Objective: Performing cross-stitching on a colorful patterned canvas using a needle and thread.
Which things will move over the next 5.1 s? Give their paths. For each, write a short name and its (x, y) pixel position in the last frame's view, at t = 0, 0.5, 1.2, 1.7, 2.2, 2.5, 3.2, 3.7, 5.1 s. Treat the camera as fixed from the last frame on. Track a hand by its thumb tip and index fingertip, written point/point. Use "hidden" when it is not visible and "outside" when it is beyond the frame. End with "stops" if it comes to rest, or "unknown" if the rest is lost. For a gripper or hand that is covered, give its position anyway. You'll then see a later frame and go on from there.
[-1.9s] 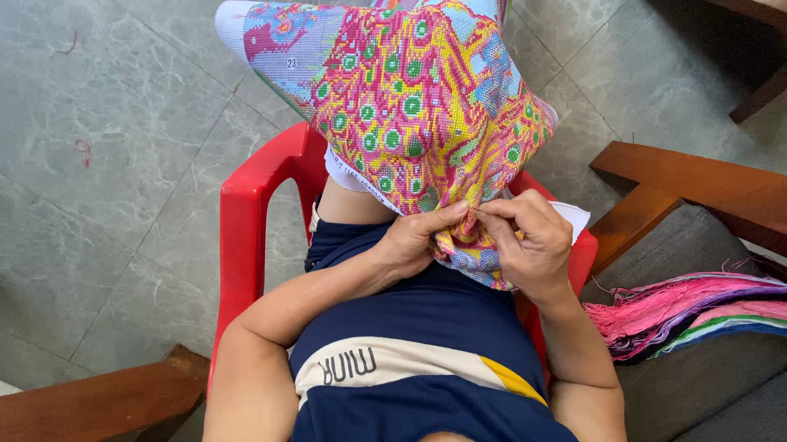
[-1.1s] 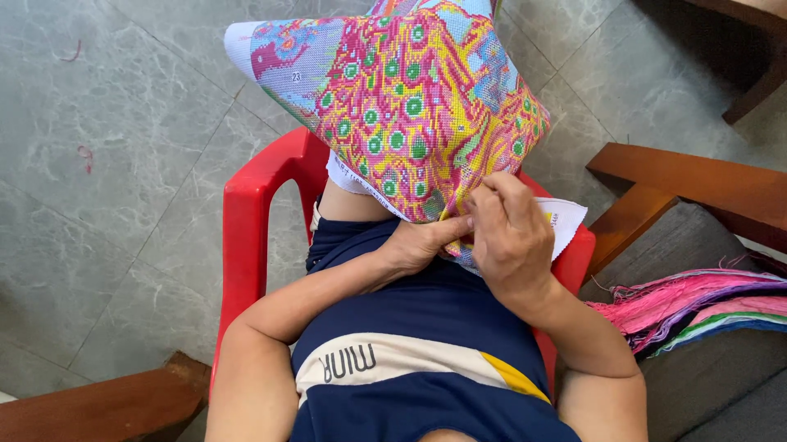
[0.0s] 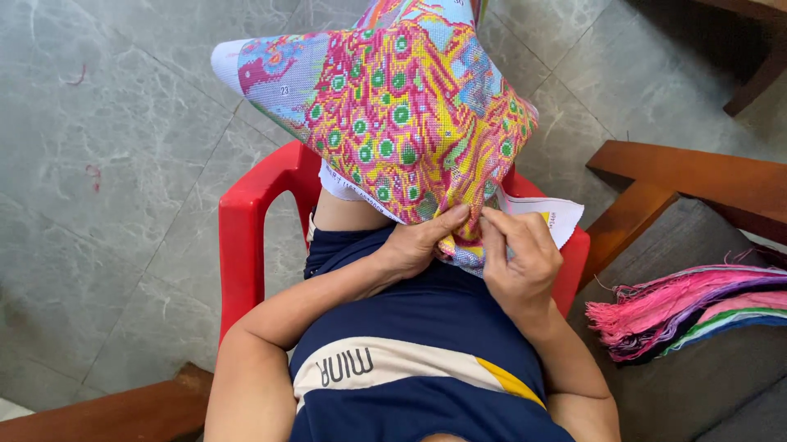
colorful cross-stitch canvas: (408, 129) (408, 129) (408, 127) (412, 126) (415, 122) (411, 122) (411, 118) (405, 107) (395, 112)
needle with pink thread: (481, 212) (478, 210) (476, 206) (473, 209) (505, 190) (481, 195) (473, 199) (459, 196) (492, 211)
left hand: (465, 211)/(472, 191) (472, 213)/(478, 191) (474, 213)/(477, 189) (469, 197)/(475, 187) (469, 199)/(477, 184) (467, 198)/(472, 178) (472, 210)/(470, 197) (424, 193)/(430, 164) (289, 182)/(328, 152)
right hand: (487, 214)/(483, 209) (489, 213)/(481, 207) (485, 211)/(482, 208) (475, 204)/(485, 207) (506, 195)/(512, 182) (485, 196)/(486, 204) (472, 200)/(482, 196) (459, 191)/(485, 171) (510, 189)/(507, 181)

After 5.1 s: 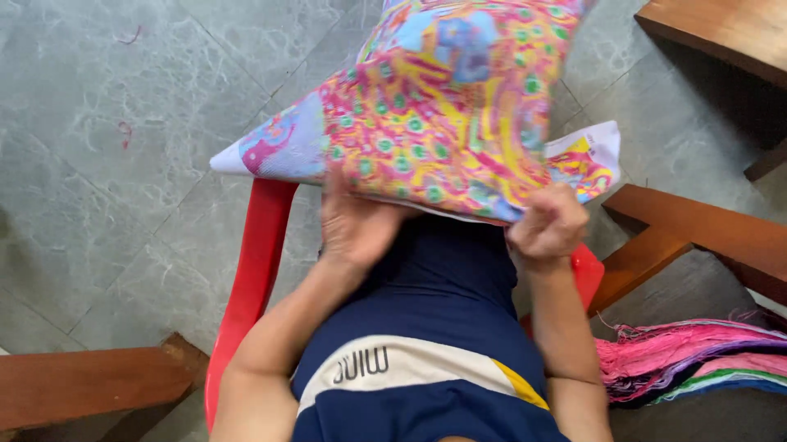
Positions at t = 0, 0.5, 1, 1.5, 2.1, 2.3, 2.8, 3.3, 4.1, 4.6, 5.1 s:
colorful cross-stitch canvas: (443, 113) (439, 100) (418, 93) (434, 121) (441, 132) (433, 127) (430, 129) (445, 124) (442, 96) (457, 80) (463, 83)
needle with pink thread: (516, 223) (482, 217) (522, 219) (496, 219) (480, 217) (467, 227) (441, 243) (491, 245) (461, 132) (493, 157) (388, 188)
left hand: (334, 159)/(372, 140) (374, 125)/(340, 88) (353, 112)/(356, 66) (354, 188)/(347, 161) (416, 200)/(394, 166) (385, 183)/(378, 144) (395, 186)/(396, 177) (406, 186)/(408, 158) (422, 182)/(431, 165) (453, 144)/(469, 113) (437, 113)/(406, 114)
right hand: (538, 205)/(536, 197) (480, 211)/(478, 209) (518, 217)/(511, 220) (497, 217)/(497, 212) (478, 214)/(481, 207) (465, 216)/(470, 213) (441, 240)/(439, 233) (491, 255)/(498, 253) (462, 136)/(464, 132) (503, 153)/(508, 147) (391, 195)/(382, 188)

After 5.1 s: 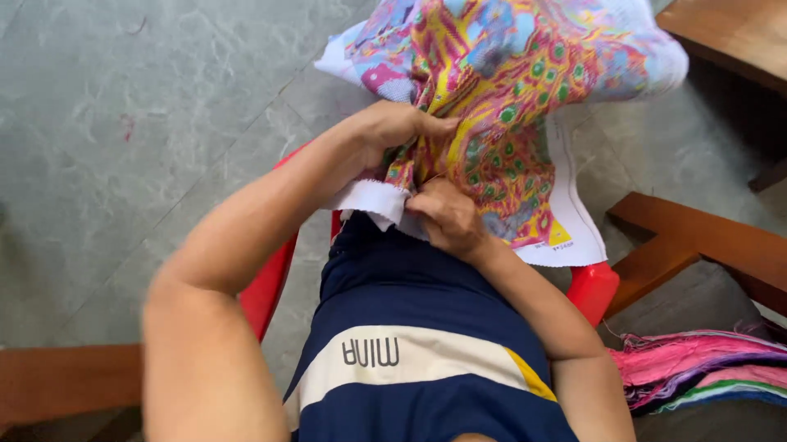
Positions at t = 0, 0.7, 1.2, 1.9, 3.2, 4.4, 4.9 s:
colorful cross-stitch canvas: (492, 98) (464, 103) (469, 115) (464, 115) (468, 115) (480, 111) (473, 116)
needle with pink thread: (411, 200) (489, 202) (493, 213) (486, 197) (557, 192) (603, 207) (533, 228)
left hand: (466, 128)/(429, 126) (444, 187)/(459, 171) (454, 200)/(463, 159) (493, 202)/(498, 202) (433, 164)/(470, 171) (462, 201)/(470, 169) (467, 196)/(472, 163)
right hand: (413, 207)/(405, 200) (495, 211)/(498, 185) (496, 213)/(500, 209) (486, 198)/(492, 194) (606, 168)/(602, 172) (641, 198)/(638, 201) (548, 228)/(546, 227)

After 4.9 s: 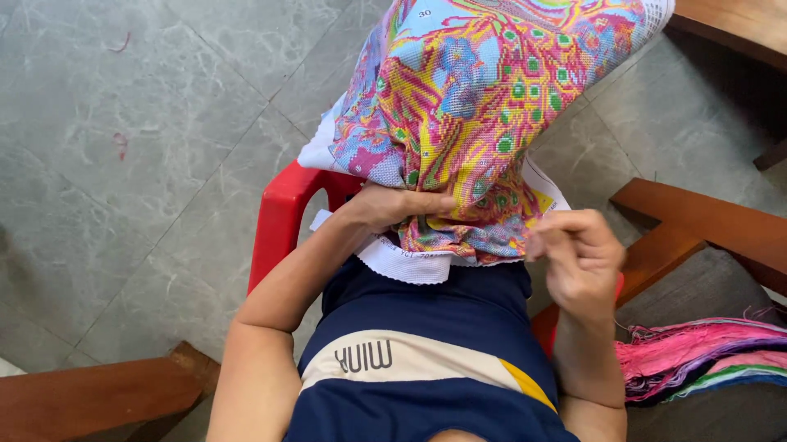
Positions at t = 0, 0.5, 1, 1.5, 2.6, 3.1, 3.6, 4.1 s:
needle with pink thread: (530, 230) (474, 220) (514, 224) (483, 213) stops
left hand: (459, 201)/(464, 165) (417, 234)/(450, 213) (454, 201)/(470, 163) (452, 206)/(476, 189) (464, 195)/(479, 172) (466, 201)/(483, 187) (473, 202)/(489, 183) (463, 200)/(479, 190)
right hand: (545, 230)/(543, 228) (485, 234)/(483, 235) (519, 226)/(518, 223) (493, 217)/(484, 211) stops

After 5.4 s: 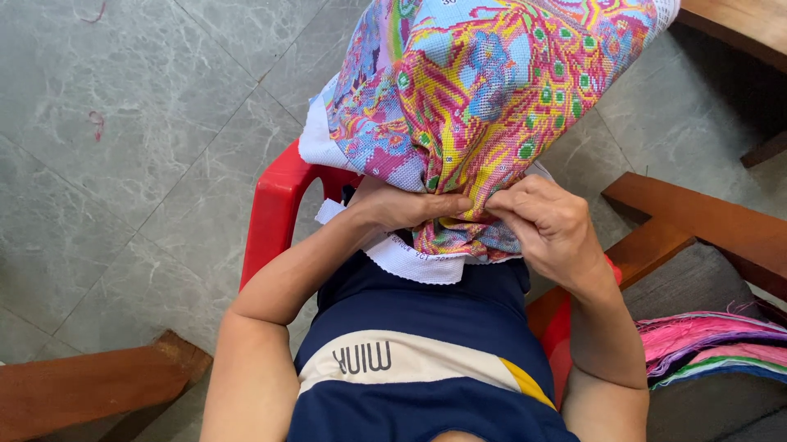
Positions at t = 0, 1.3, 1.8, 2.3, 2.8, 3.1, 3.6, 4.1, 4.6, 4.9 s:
needle with pink thread: (484, 207) (480, 204) (506, 189) (616, 145) (605, 136) (508, 209) (490, 212) stops
left hand: (465, 194)/(484, 168) (404, 145)/(435, 156) (444, 135)/(489, 155) (437, 140)/(482, 160) (420, 140)/(482, 157) (477, 190)/(492, 190) (466, 196)/(479, 199) (465, 196)/(479, 197) (480, 188)/(498, 188) (480, 190)/(500, 189)
right hand: (492, 204)/(483, 207) (484, 198)/(488, 200) (519, 158)/(526, 168) (676, 102)/(698, 107) (632, 139)/(656, 122) (521, 209)/(515, 206) (497, 215)/(491, 212) stops

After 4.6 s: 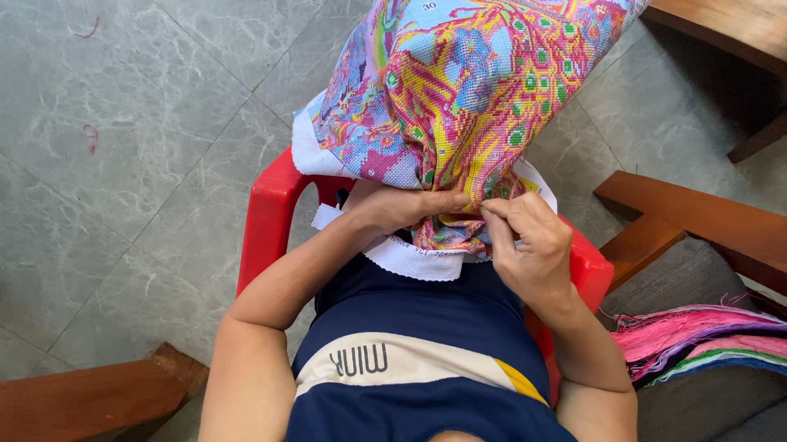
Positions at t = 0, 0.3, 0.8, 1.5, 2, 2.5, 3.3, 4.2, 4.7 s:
needle with pink thread: (480, 205) (479, 204) (481, 200) (477, 199) (478, 205) (464, 227) (587, 309) (478, 206) (478, 207)
left hand: (471, 183)/(489, 184) (471, 185)/(491, 184) (466, 179)/(488, 181) (463, 182)/(482, 176) (468, 216)/(472, 193) (469, 210)/(479, 187) (457, 199)/(476, 195) (460, 197)/(478, 192) (462, 194)/(479, 191)
right hand: (488, 205)/(480, 206) (486, 204)/(479, 205) (494, 199)/(485, 201) (485, 197)/(478, 197) (491, 206)/(477, 199) (458, 235)/(454, 232) (699, 393)/(689, 387) (492, 211)/(483, 208) (492, 210)/(483, 207)

